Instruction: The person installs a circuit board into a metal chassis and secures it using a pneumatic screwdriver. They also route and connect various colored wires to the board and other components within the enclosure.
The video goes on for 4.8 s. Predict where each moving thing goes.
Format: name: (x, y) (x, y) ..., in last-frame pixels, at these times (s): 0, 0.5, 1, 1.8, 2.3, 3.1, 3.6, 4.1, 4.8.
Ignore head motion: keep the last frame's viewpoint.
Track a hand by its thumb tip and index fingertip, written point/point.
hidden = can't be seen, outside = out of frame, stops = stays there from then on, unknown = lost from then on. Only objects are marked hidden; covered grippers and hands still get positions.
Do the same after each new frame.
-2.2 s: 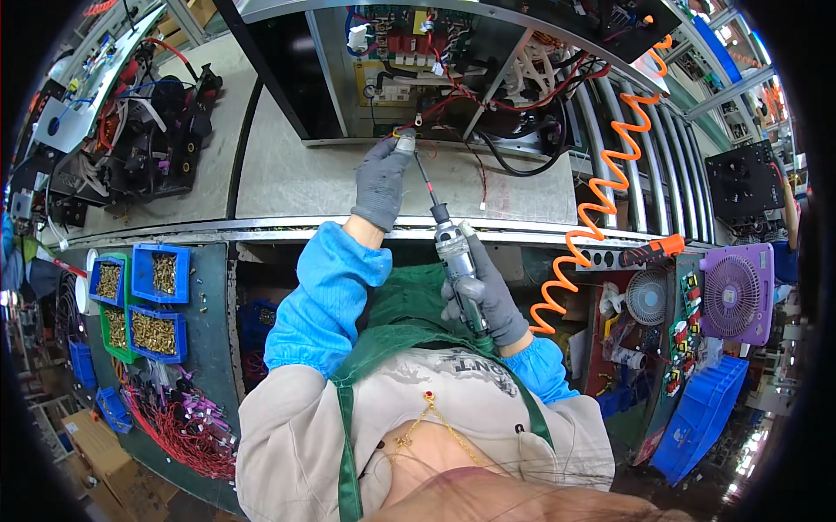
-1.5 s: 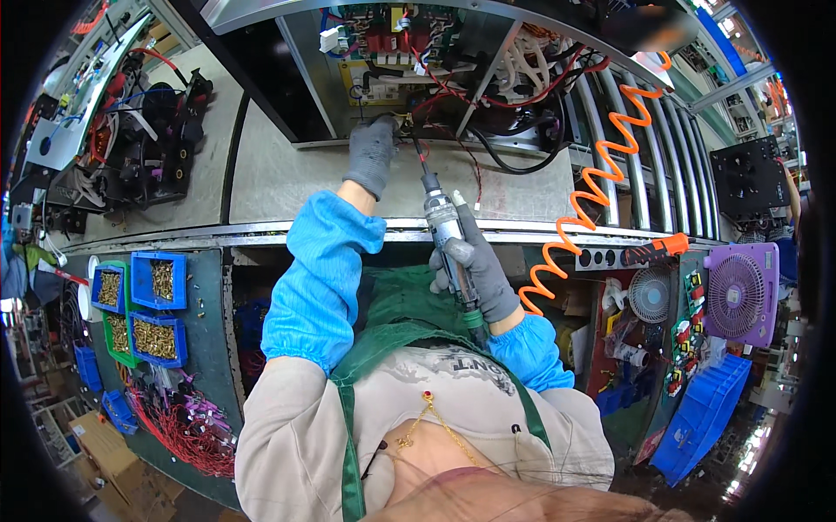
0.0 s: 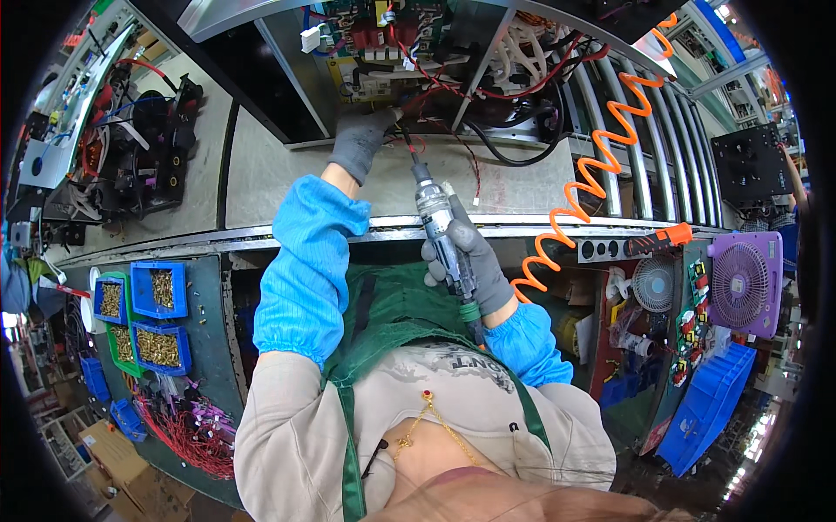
silver pneumatic screwdriver: (441, 228) (428, 204) (427, 195) (414, 205) (413, 202) (409, 203) (410, 202) (402, 204) (433, 225)
left hand: (400, 113)/(394, 110) (379, 100)/(383, 92) (369, 99)/(371, 96) (417, 90)/(411, 85) (372, 100)/(367, 88) (362, 105)/(361, 94) (373, 96)/(372, 88) (370, 93)/(372, 82) (370, 127)/(373, 118)
right hand: (457, 226)/(445, 192) (416, 213)/(432, 163) (412, 209)/(429, 158) (410, 203)/(417, 163) (415, 201)/(418, 163) (407, 205)/(416, 163) (408, 206)/(419, 163) (391, 206)/(413, 159) (427, 252)/(439, 181)

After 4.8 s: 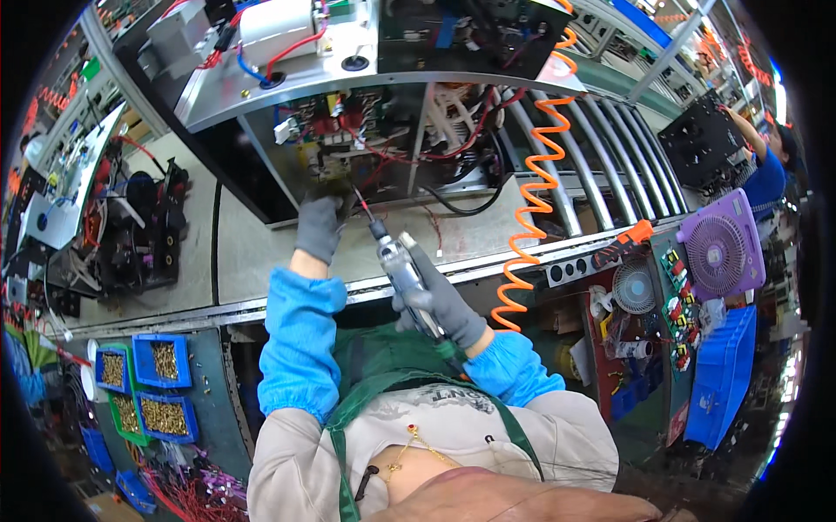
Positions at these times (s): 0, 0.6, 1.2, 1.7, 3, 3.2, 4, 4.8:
silver pneumatic screwdriver: (406, 278) (490, 291) (510, 292) (573, 235) (624, 176) (624, 174) stops
left hand: (341, 202)/(343, 193) (416, 157)/(431, 160) (458, 149)/(467, 160) (499, 87)/(491, 62) (546, 87)/(523, 68) (492, 126)/(494, 114) (469, 135)/(470, 150) (462, 141)/(460, 159)
right hand: (404, 301)/(406, 240) (491, 318)/(492, 251) (532, 317)/(503, 250) (593, 261)/(573, 187) (601, 174)/(601, 115) (614, 152)/(587, 104) (607, 157)/(589, 100) (607, 153)/(592, 95)

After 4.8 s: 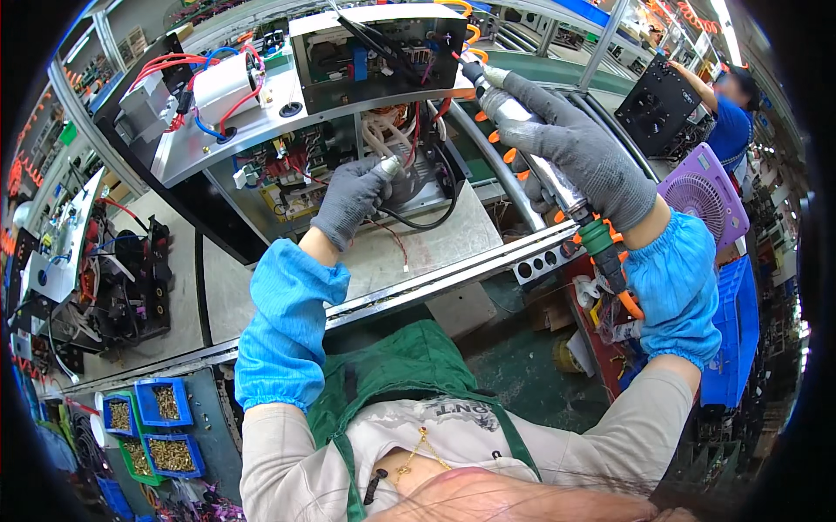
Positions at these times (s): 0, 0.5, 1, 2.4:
silver pneumatic screwdriver: (533, 147) (531, 145) (502, 261) (526, 193)
left hand: (394, 161)/(397, 177) (386, 164)/(392, 179) (373, 123)/(398, 132) (424, 79)/(410, 81)
right hand: (509, 135)/(493, 86) (507, 128)/(492, 80) (497, 296)/(478, 219) (540, 207)/(513, 145)

